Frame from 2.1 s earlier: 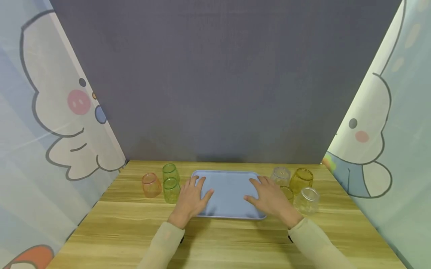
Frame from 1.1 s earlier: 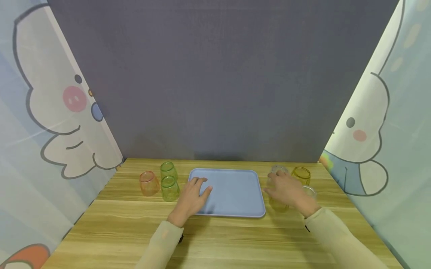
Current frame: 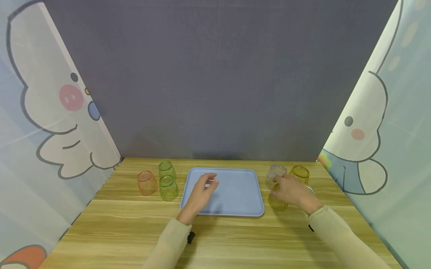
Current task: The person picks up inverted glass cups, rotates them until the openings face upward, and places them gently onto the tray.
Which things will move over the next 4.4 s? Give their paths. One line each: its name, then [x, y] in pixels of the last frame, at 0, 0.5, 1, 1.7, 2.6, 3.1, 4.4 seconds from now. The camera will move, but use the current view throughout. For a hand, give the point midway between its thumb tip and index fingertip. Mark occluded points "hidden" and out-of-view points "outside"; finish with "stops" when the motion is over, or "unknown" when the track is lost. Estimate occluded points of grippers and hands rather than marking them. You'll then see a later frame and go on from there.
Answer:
pale amber glass tumbler: [278, 198] [277, 198] [276, 196] [273, 190] [268, 182] [265, 180] [253, 180]
left hand: [217, 180] [220, 178] [221, 178] [225, 175] [232, 174] [236, 175] [242, 175]
right hand: [275, 190] [275, 192] [277, 191] [276, 186] [274, 179] [272, 177] [260, 178]

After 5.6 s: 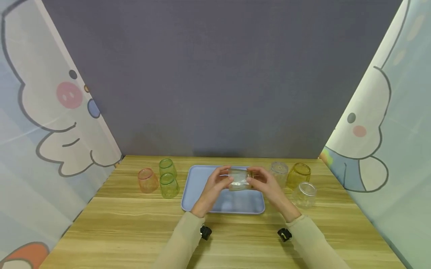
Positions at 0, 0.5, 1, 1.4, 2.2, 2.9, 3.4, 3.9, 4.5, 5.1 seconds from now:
pale amber glass tumbler: [241, 179] [233, 181] [229, 180] [226, 178] [219, 175] [214, 172] [211, 170] [208, 169] [206, 168] [202, 168]
left hand: [232, 174] [225, 175] [221, 174] [219, 172] [214, 169] [213, 167] [212, 166] [211, 167] [210, 168] [207, 166]
right hand: [248, 177] [244, 180] [244, 185] [249, 185] [260, 177] [269, 171] [274, 169] stops

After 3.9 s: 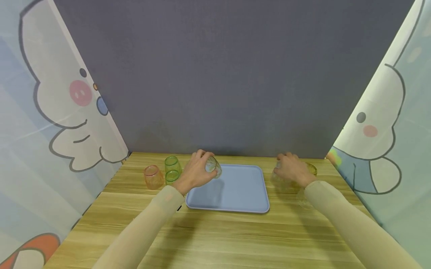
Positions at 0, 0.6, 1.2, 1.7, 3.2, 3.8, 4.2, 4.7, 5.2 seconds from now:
pale amber glass tumbler: [212, 167] [210, 166] [207, 166] [205, 165] stops
left hand: [215, 165] [214, 166] [211, 164] [209, 163] [207, 165] [206, 161] stops

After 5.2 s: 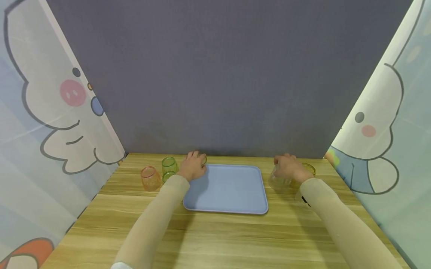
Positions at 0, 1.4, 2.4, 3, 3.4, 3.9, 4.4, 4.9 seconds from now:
clear faceted glass tumbler: [279, 175] [274, 173] [270, 170] [264, 170] [260, 171] [255, 172] [253, 170] [248, 169]
right hand: [277, 171] [275, 169] [273, 165] [269, 166] [266, 167] [264, 167] [263, 166] [259, 167]

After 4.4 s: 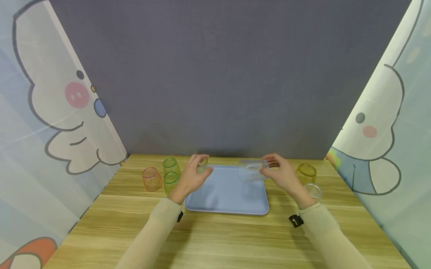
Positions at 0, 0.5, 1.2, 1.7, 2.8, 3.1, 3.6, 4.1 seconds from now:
clear faceted glass tumbler: [253, 170] [248, 169] [244, 167] [241, 166] [236, 168] [233, 169] [230, 171] [228, 173]
right hand: [263, 166] [259, 167] [256, 165] [253, 164] [247, 167] [246, 168] [242, 170] [241, 171]

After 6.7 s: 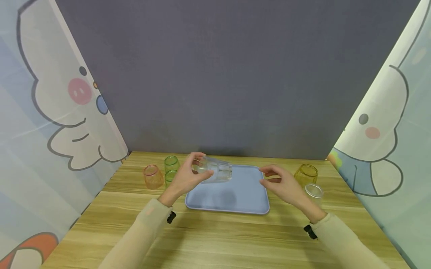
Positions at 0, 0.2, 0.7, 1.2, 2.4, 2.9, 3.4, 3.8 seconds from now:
clear faceted glass tumbler: [216, 170] [215, 170] [211, 172] [207, 173] [201, 173] [199, 174] stops
left hand: [208, 165] [207, 165] [206, 167] [204, 170] [201, 171] stops
right hand: [262, 179] [264, 179] [276, 179] [283, 181] [295, 186] [300, 187] [304, 187] [308, 189]

